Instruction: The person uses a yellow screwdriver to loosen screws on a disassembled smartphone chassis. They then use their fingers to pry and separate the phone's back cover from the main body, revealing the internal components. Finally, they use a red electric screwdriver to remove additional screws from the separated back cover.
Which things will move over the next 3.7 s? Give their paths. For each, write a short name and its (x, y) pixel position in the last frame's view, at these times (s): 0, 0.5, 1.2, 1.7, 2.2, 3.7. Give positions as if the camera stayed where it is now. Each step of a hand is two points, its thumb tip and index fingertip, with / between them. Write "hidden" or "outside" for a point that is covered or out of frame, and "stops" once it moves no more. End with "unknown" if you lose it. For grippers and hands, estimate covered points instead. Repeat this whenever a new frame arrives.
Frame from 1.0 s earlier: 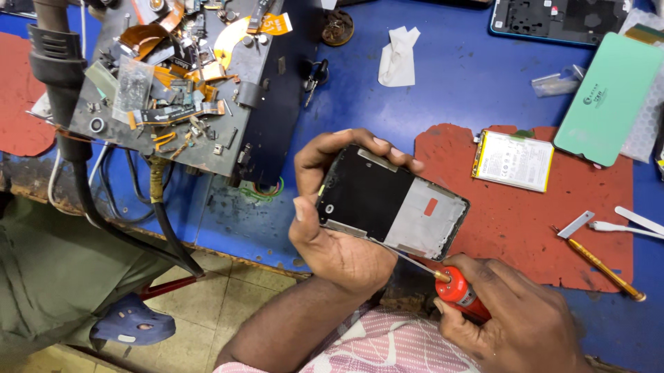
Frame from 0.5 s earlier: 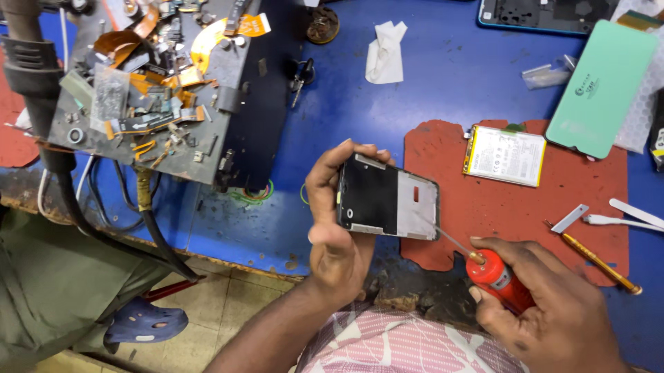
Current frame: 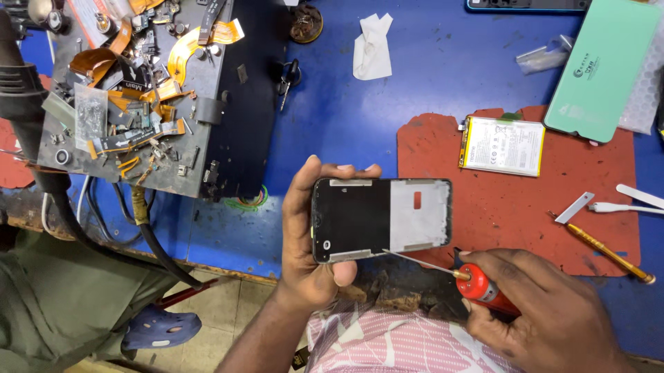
black and silver phone frame: (382, 218) (390, 223) (394, 227) (373, 170) (372, 167) (365, 289)
red electric screwdriver: (481, 287) (471, 291) (458, 302) (468, 307) (460, 313) (517, 239)
left hand: (350, 275)/(318, 161) (362, 288)/(335, 176) (382, 302)/(353, 190) (405, 241)/(325, 209) (407, 230)/(331, 235) (326, 214)/(421, 203)
right hand: (479, 309)/(477, 255) (474, 309)/(471, 262) (467, 308)/(455, 267) (462, 320)/(456, 276) (454, 326)/(442, 283) (503, 257)/(518, 206)

